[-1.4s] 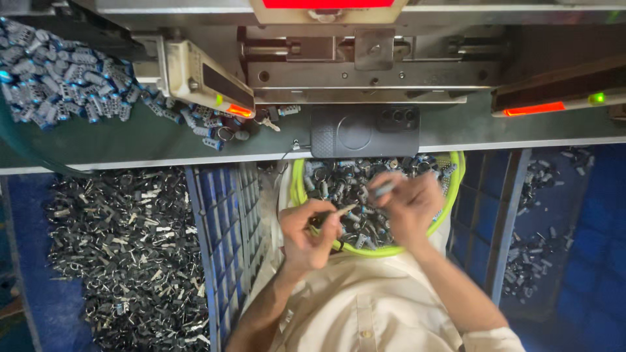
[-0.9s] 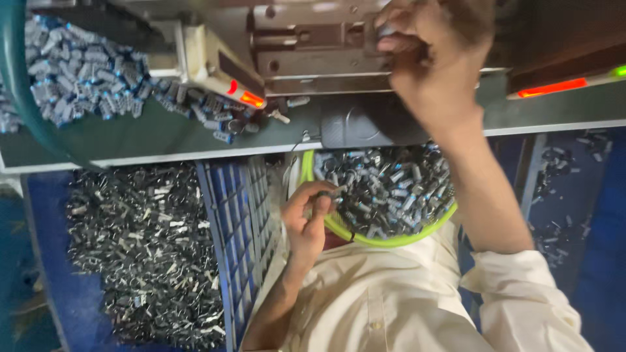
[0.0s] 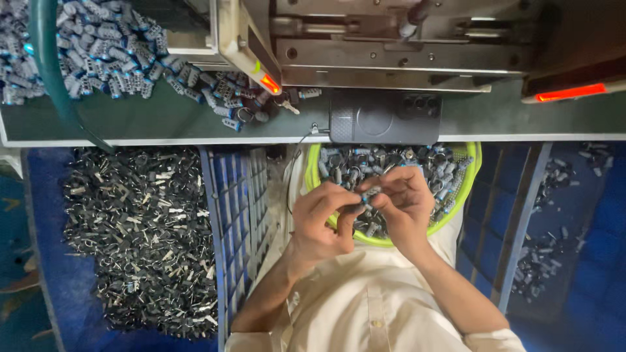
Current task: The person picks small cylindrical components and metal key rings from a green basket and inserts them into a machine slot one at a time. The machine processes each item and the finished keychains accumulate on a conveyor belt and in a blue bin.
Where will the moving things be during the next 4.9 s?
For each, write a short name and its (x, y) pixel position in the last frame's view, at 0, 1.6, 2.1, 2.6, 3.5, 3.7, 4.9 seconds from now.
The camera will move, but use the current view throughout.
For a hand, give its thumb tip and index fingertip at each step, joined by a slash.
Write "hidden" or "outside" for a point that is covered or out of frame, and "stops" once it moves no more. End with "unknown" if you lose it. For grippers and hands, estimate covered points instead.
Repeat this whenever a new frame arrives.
grey and blue lock cylinder: hidden hidden hidden (391, 213) (435, 116) (393, 35) hidden
black-headed keys on ring: hidden hidden hidden (361, 208) (344, 196) (329, 195) hidden
left hand: (353, 206)/(354, 199) (310, 199)/(312, 193) (348, 167)/(355, 149) (378, 206)/(366, 195) (345, 201)/(343, 191) (335, 198)/(337, 193) (361, 210)/(364, 201)

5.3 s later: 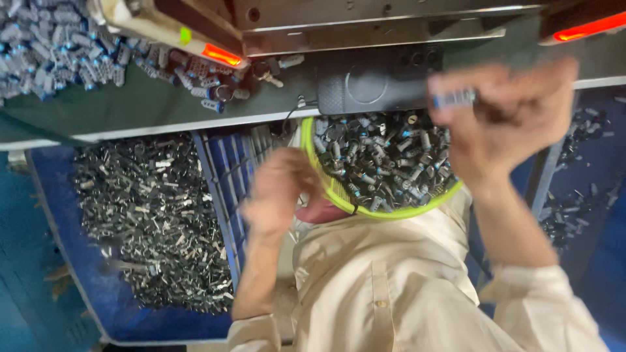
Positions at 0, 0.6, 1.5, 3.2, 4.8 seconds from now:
black-headed keys on ring: hidden hidden (362, 181) (321, 157) (337, 167)
left hand: (316, 173)/(319, 164) (348, 160)/(349, 148) (378, 186)/(368, 173) (340, 158)/(331, 147) (350, 168)/(348, 161)

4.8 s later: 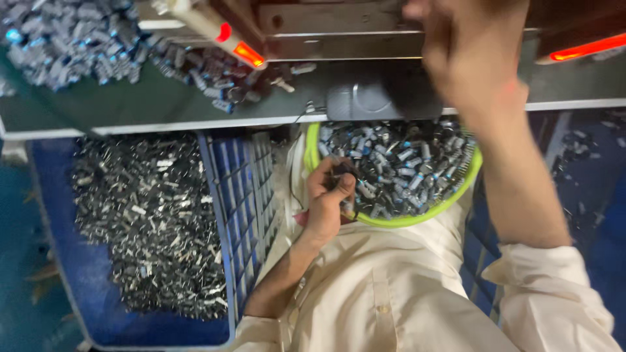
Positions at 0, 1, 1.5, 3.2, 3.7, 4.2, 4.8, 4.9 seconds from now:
black-headed keys on ring: (338, 176) (160, 227) hidden hidden hidden hidden hidden hidden
grey and blue lock cylinder: hidden (220, 226) (328, 185) hidden hidden hidden hidden hidden
grey and blue lock cylinder: hidden hidden hidden hidden hidden (387, 177) (396, 181) (416, 160)
black-headed keys on ring: hidden hidden hidden hidden hidden (357, 183) (366, 181) (373, 179)
left hand: (351, 177)/(350, 171) (210, 211)/(213, 204) (334, 193)/(324, 177) (355, 185)/(357, 175) (360, 197)/(360, 185) (380, 187)/(370, 179) (380, 185)/(376, 179) (378, 183)/(374, 178)
right hand: (435, 41)/(425, 30) (425, 143)/(427, 134) (441, 17)/(432, 12) unknown

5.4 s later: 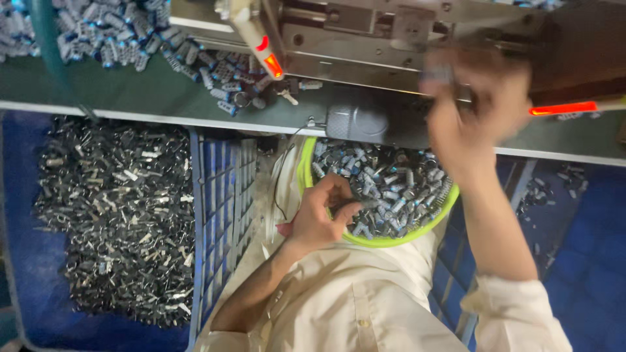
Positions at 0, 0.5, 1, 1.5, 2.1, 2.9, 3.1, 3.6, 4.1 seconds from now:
grey and blue lock cylinder: (437, 75) (416, 31) (416, 31) hidden hidden hidden hidden hidden hidden
grey and blue lock cylinder: hidden (354, 198) (381, 197) (450, 124) hidden hidden hidden hidden hidden
black-headed keys on ring: hidden (329, 202) (351, 196) hidden hidden hidden hidden hidden hidden
left hand: (357, 209)/(348, 203) (343, 201)/(339, 193) (362, 204)/(361, 194) (273, 203)/(343, 201) (362, 221)/(360, 206) (357, 233)/(361, 217) (365, 229)/(372, 219) (368, 203)/(364, 200) (381, 211)/(380, 192)
right hand: (440, 78)/(453, 69) (421, 117)/(417, 120) (376, 203)/(392, 194) (437, 108)/(469, 104) (431, 136)/(420, 118) (367, 250)/(367, 222) (380, 240)/(376, 230) (407, 214)/(407, 207) (384, 219)/(391, 203)

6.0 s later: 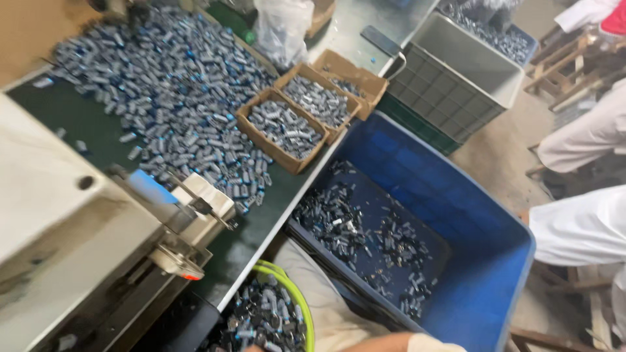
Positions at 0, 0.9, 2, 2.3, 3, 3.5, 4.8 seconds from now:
green plastic basket: (259, 321) (259, 321) (259, 321) (259, 321) (259, 321) (259, 321) outside
grey and blue lock cylinder: hidden hidden hidden hidden outside (141, 318) hidden
right hand: outside outside (287, 198)/(295, 199) (273, 245)/(290, 218) outside/(252, 340) (145, 304)/(143, 296) (302, 312)/(298, 304)

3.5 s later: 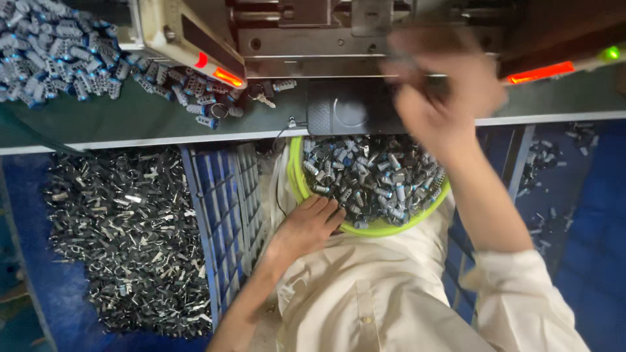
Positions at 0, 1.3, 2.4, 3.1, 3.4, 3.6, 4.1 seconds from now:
grey and blue lock cylinder: hidden hidden hidden (392, 201) (389, 197) (383, 199) (373, 205)
black-headed keys on ring: hidden hidden hidden (359, 197) (358, 198) (360, 205) (345, 218)
left hand: (338, 233)/(342, 217) (322, 216)/(329, 208) (328, 223)/(331, 212) (378, 206)/(373, 191) (372, 205)/(365, 194) (372, 207)/(366, 198) (367, 215)/(351, 212)
right hand: (405, 60)/(429, 51) (415, 199)/(417, 190) (430, 222)/(453, 211) (390, 208)/(396, 195) (389, 202)/(406, 194) (383, 198)/(400, 196) (368, 201)/(392, 195)

